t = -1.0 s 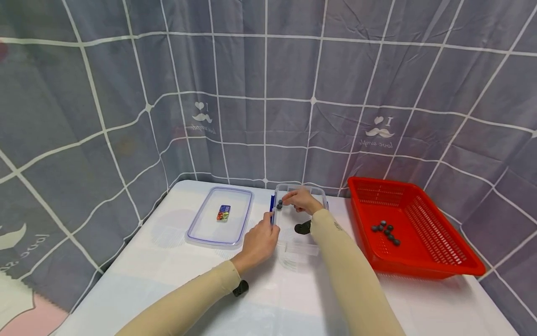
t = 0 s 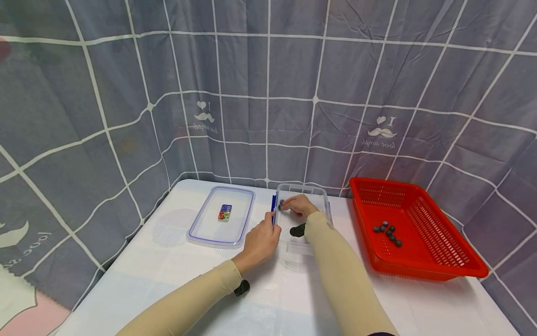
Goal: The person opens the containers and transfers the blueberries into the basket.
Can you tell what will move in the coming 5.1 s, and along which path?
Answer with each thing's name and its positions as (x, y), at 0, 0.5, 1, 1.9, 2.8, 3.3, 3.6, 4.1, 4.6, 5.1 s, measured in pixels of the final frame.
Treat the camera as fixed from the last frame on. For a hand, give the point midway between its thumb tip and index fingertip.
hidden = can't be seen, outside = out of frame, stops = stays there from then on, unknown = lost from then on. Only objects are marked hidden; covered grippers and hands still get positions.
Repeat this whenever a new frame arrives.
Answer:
blueberry: (280, 207) (281, 206) (285, 202) (305, 187) (340, 184) (358, 185) (368, 189) (380, 201) (386, 217) (390, 225)
right hand: (279, 208) (278, 208) (284, 204) (304, 187) (338, 185) (356, 185) (366, 188) (379, 201) (392, 218) (394, 223)

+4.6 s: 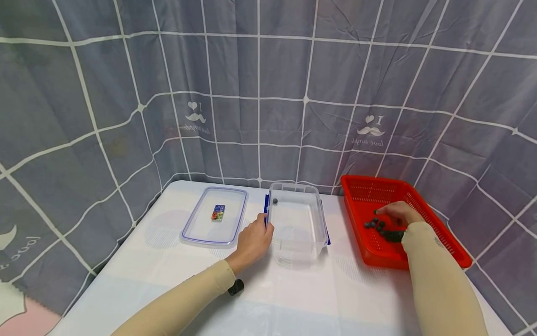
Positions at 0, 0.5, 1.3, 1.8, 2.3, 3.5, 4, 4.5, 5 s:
right hand: (381, 215) (383, 219) (365, 201) (350, 189) (332, 182) (285, 185) (280, 192) (278, 199) (276, 201)

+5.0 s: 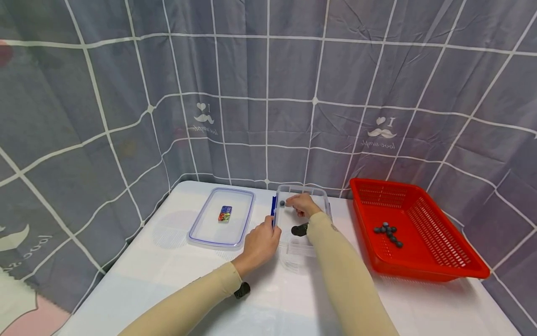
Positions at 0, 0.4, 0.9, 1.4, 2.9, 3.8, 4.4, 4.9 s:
blueberry: (282, 203) (282, 203) (281, 206) (282, 206) (308, 187) (355, 191) (375, 204) (381, 216)
right hand: (283, 203) (281, 204) (280, 206) (280, 206) (307, 188) (355, 191) (374, 205) (379, 217)

